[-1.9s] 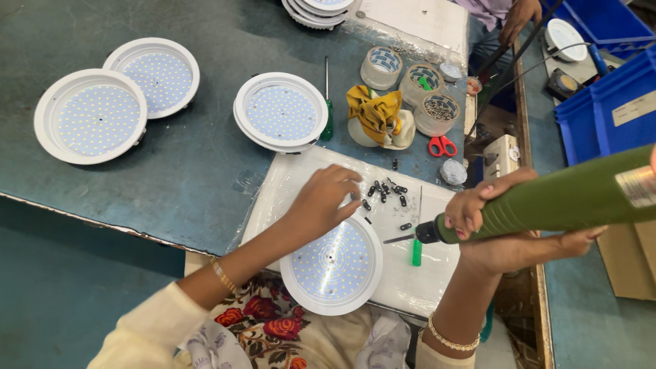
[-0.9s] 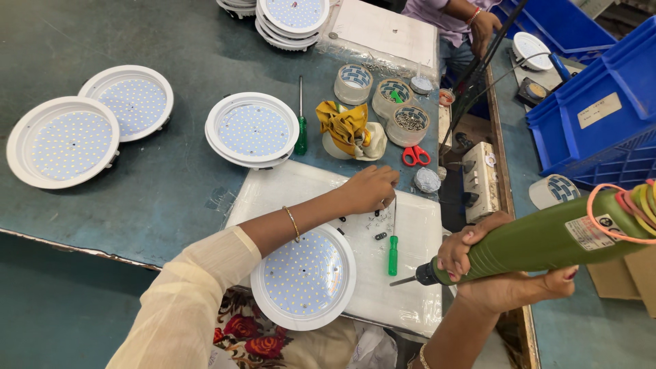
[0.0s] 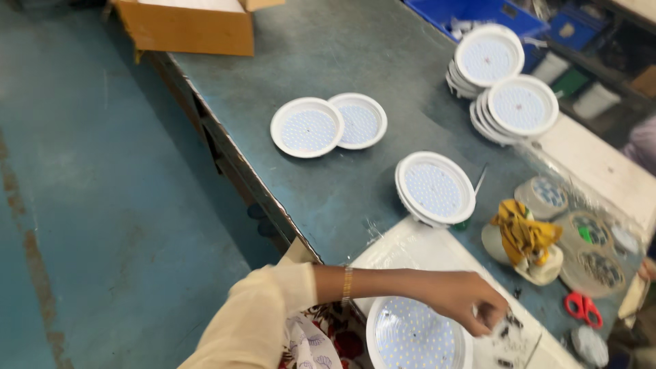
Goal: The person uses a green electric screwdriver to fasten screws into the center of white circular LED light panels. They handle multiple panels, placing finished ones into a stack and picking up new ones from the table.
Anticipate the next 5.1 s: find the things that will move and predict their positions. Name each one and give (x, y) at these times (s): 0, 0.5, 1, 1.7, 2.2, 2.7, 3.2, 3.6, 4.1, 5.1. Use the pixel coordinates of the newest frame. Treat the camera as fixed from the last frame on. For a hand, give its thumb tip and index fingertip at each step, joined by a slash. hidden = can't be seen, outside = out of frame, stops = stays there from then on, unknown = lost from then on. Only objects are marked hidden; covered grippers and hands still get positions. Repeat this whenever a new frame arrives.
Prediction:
green electric screwdriver: outside outside outside outside (650, 334) (618, 288) (594, 267) (594, 267) (590, 267) outside
white round LED panel: (418, 338) (418, 338) (418, 338) (418, 338) (418, 338) (432, 310) stops
small metal screw: hidden (449, 297) (455, 295) (451, 296) (450, 286) (450, 259) (449, 251) (448, 252) (445, 258) hidden
left hand: (484, 333)/(484, 321) (447, 298)/(457, 278) (445, 298)/(458, 281) (443, 296)/(457, 282) (447, 291)/(453, 265) (432, 261)/(418, 265) (434, 258)/(416, 265) stops
right hand: outside/(567, 297) outside outside/(637, 367) outside/(635, 366) outside/(619, 325) outside/(565, 278) (611, 307)/(543, 255) (601, 308)/(537, 255) (609, 318)/(528, 257) outside

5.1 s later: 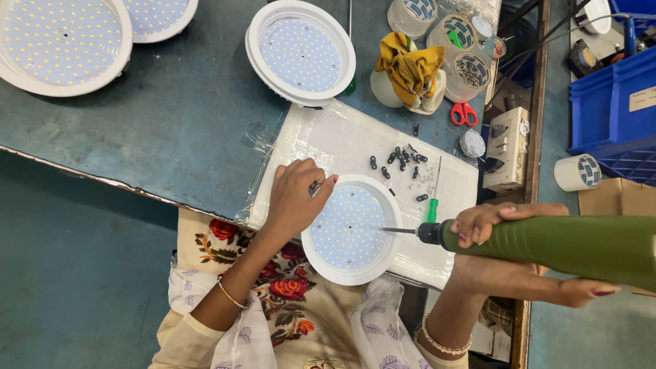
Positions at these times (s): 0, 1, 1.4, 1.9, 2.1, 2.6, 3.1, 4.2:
green electric screwdriver: (548, 243) (533, 244) (530, 261) (533, 247) (542, 282) (523, 295) (514, 300) (497, 255)
right hand: (605, 310)/(507, 232) (590, 303)/(522, 234) (507, 235)/(487, 244) (508, 220)/(521, 223) (520, 257)/(533, 250) (480, 265)/(478, 264) (485, 274)/(475, 269) (469, 244)/(458, 241)

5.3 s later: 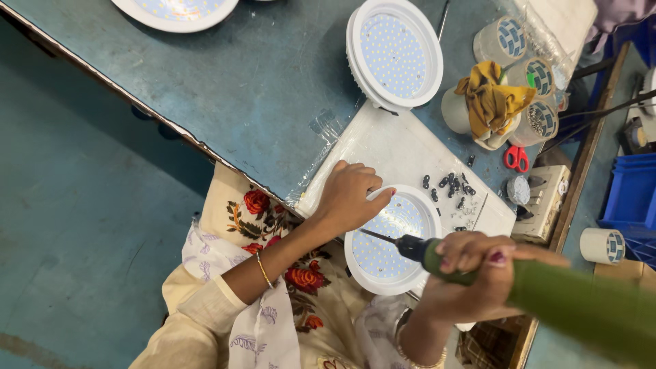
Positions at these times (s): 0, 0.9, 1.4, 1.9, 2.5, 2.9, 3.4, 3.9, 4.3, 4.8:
green electric screwdriver: (533, 287) (574, 238) (572, 236) (565, 236) (559, 232) (556, 232) (552, 242) (575, 237) (650, 277) outside
white round LED panel: (393, 240) (395, 243) (394, 242) (394, 240) (393, 240) (394, 239) (394, 242) (398, 246) (414, 256) (444, 67)
left hand: (391, 193)/(370, 200) (392, 195)/(372, 201) (393, 195)/(372, 202) (393, 195)/(371, 203) (392, 196)/(372, 202) (392, 196)/(370, 204) (391, 199)/(371, 205) (393, 199)/(381, 196) (397, 205)/(384, 200) (386, 33)/(368, 44)
right hand: (536, 269)/(504, 252) (637, 311)/(580, 216) (626, 308)/(564, 219) (631, 305)/(550, 223) (637, 310)/(553, 222) (639, 332)/(557, 225) (599, 342)/(531, 227) (619, 311)/(541, 225) outside/(588, 253) outside/(629, 285)

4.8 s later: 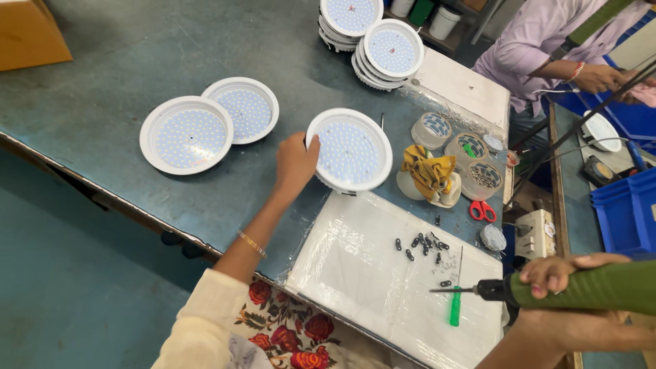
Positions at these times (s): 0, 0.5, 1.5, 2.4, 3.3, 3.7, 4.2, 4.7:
green electric screwdriver: (579, 287) (588, 293) (572, 256) stops
white round LED panel: (187, 135) (187, 135) (359, 276) (373, 287) stops
left hand: (318, 138)/(311, 147) (239, 125)/(191, 115) (324, 259)/(330, 238) (368, 316)/(376, 255) (349, 312)/(387, 265) (342, 300)/(390, 271) (348, 309)/(390, 267) (427, 248)/(427, 243)
right hand: outside/(573, 279) outside/(564, 283) (435, 283)/(430, 269) (407, 285)/(403, 278) (402, 285)/(400, 277) (401, 284)/(400, 276) (404, 283)/(403, 276) (436, 288)/(429, 282)

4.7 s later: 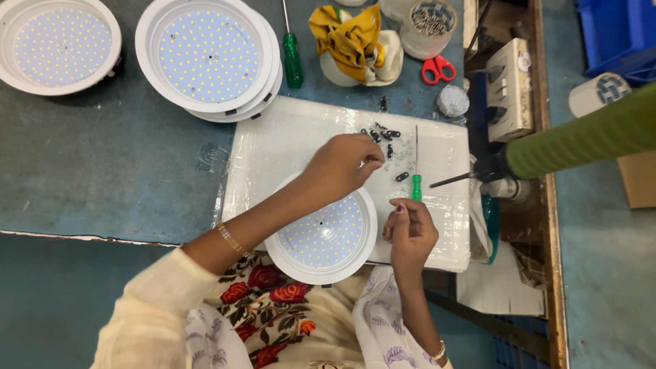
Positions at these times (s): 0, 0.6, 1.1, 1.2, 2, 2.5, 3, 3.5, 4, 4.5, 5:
green electric screwdriver: (579, 138) (579, 138) (579, 138) (579, 138) (579, 138) (617, 175) (575, 217) (565, 208) (540, 221) (526, 260) (516, 262)
small metal screw: hidden hidden hidden hidden hidden (361, 239) (356, 240) (355, 240) (352, 240) (349, 249) (347, 245)
left hand: (379, 167)/(379, 161) (371, 153)/(372, 150) (366, 146)/(367, 145) (365, 146)/(365, 144) (395, 158)/(389, 150) (362, 245)/(365, 193) (360, 249)/(357, 190) (354, 245)/(352, 188) (355, 248)/(354, 191) (334, 259)/(340, 207) (334, 257)/(338, 205)
right hand: (401, 207)/(394, 202) (429, 215)/(419, 212) (430, 219)/(418, 217) (430, 220)/(418, 218) (576, 212)/(592, 174) outside/(597, 153) outside/(567, 200) outside/(556, 202) outside/(528, 205) (644, 345)/(487, 253) (615, 341)/(477, 253)

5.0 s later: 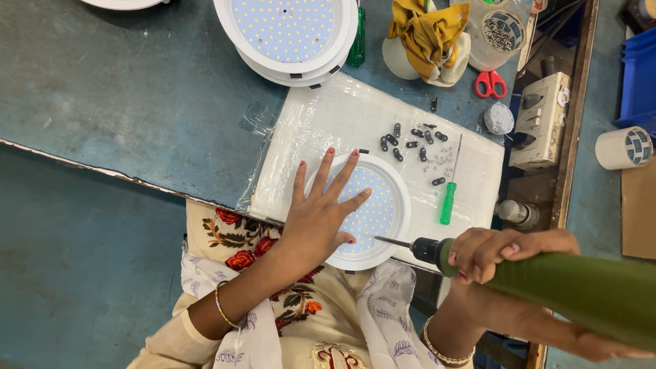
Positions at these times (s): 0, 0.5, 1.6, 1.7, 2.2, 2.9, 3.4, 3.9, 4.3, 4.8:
green electric screwdriver: (559, 284) (552, 300) (608, 292) (611, 294) (619, 308) (637, 310) outside (649, 307) (643, 294) (639, 289)
right hand: outside/(512, 268) outside/(496, 274) outside/(551, 275) outside/(554, 278) outside/(572, 292) outside/(567, 286) outside/(571, 283) outside/(571, 277) stops

